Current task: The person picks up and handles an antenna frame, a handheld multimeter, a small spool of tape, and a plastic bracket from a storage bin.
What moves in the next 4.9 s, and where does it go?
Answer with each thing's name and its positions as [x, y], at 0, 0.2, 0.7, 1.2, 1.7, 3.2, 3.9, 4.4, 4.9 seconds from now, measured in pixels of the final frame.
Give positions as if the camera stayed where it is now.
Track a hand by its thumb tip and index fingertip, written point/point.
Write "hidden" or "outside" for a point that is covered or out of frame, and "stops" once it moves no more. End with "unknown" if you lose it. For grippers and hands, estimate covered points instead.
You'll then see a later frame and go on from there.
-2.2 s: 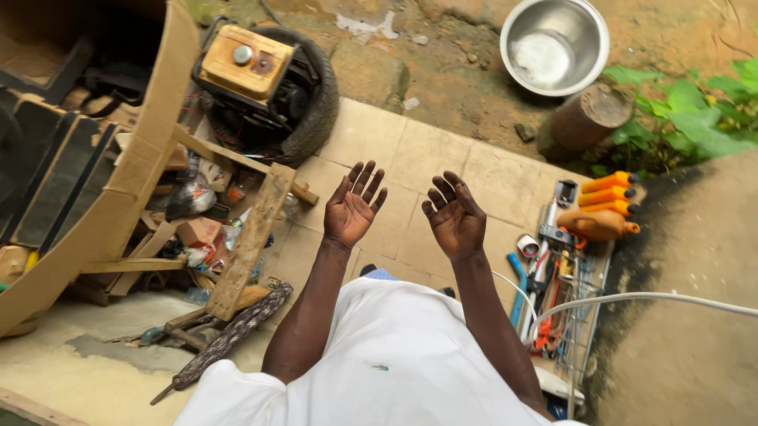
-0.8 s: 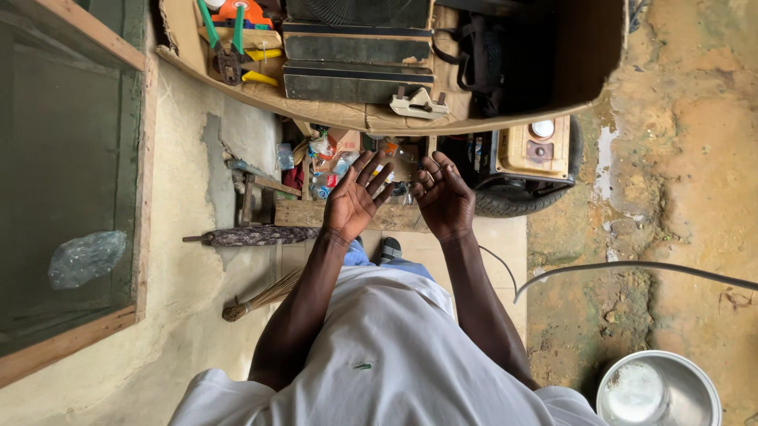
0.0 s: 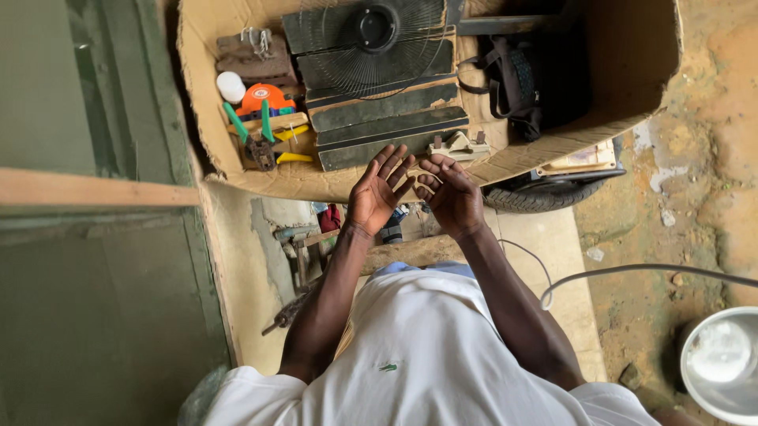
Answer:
cream plastic bracket: [458, 147] [458, 147] [458, 147] [455, 146] [456, 144] [339, 145] [337, 159] [374, 162] [470, 226]
left hand: [372, 160]/[391, 144] [384, 147]/[403, 134] [425, 139]/[431, 136] [428, 140]/[423, 141] [432, 136]/[422, 116] [349, 160]/[348, 155] [307, 151]/[338, 135] [352, 141]/[386, 151] [459, 185]/[497, 190]
right hand: [450, 167]/[437, 155] [465, 151]/[456, 141] [498, 113]/[498, 111] [485, 133]/[478, 131] [489, 132]/[492, 124] [346, 167]/[342, 161] [366, 169]/[363, 156] [394, 189]/[400, 173] [484, 256]/[485, 237]

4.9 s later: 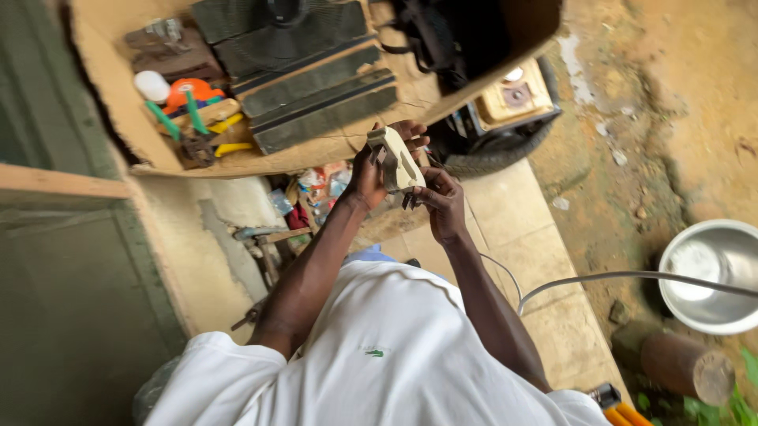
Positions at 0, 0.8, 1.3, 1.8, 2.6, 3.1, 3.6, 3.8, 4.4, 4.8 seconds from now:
cream plastic bracket: [397, 161] [565, 254] [622, 326] outside outside outside outside outside outside outside
left hand: [375, 121]/[414, 121] [556, 210]/[555, 212] [626, 284]/[625, 285] [690, 422]/[686, 422] outside outside outside outside outside outside
right hand: [417, 189]/[417, 173] [582, 282]/[553, 265] [625, 364]/[601, 337] outside outside outside outside outside outside outside

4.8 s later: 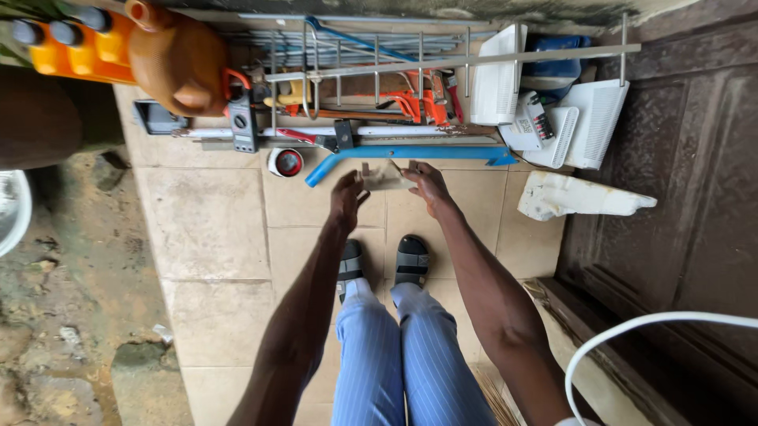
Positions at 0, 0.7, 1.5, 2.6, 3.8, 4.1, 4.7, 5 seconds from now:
cream plastic bracket: [388, 178] [384, 138] stops
left hand: [363, 181]/[359, 173] [361, 160]/[359, 150] [338, 356]/[364, 303] outside outside outside outside outside
right hand: [404, 172]/[406, 169] [405, 149]/[412, 143] [532, 323]/[509, 292] unknown

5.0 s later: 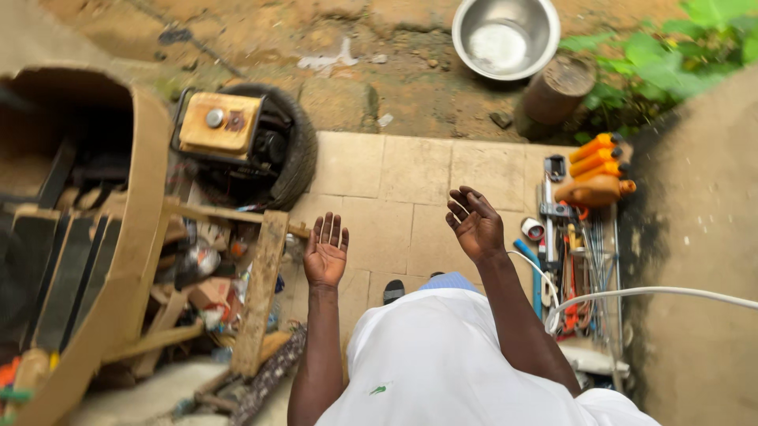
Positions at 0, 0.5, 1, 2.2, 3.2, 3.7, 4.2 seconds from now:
left hand: [311, 231]/[320, 219] [318, 291]/[319, 274] [328, 385]/[322, 366] [232, 416]/[225, 398] [128, 352]/[127, 334] [30, 365]/[37, 342] outside/[1, 334]
right hand: [473, 196]/[466, 190] [441, 172]/[430, 170] [385, 220]/[375, 222] [226, 254]/[218, 259] [149, 209]/[142, 213] [50, 263]/[44, 268] [24, 261]/[27, 259]

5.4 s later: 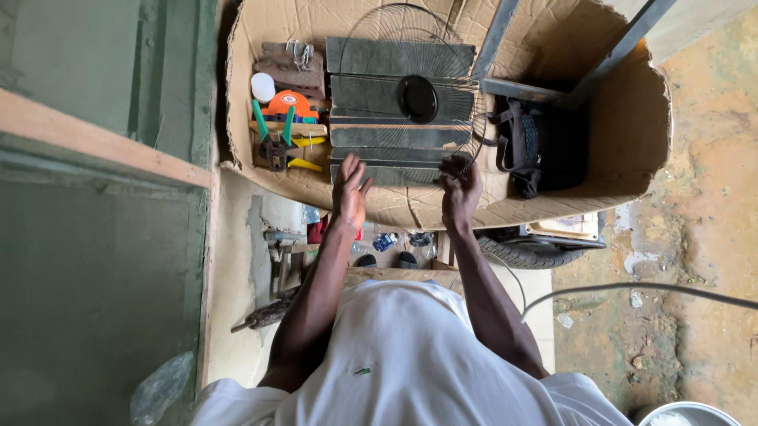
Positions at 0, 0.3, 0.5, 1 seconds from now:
round black wire fan guard: [415, 95] [381, 152] [380, 156] [427, 121]
left hand: [360, 167]/[348, 154] [310, 157]/[353, 135] [307, 168]/[357, 144] [344, 178]/[352, 154]
right hand: [445, 178]/[450, 161] [447, 194]/[449, 183] [449, 202]/[450, 196] [465, 206]/[470, 198]

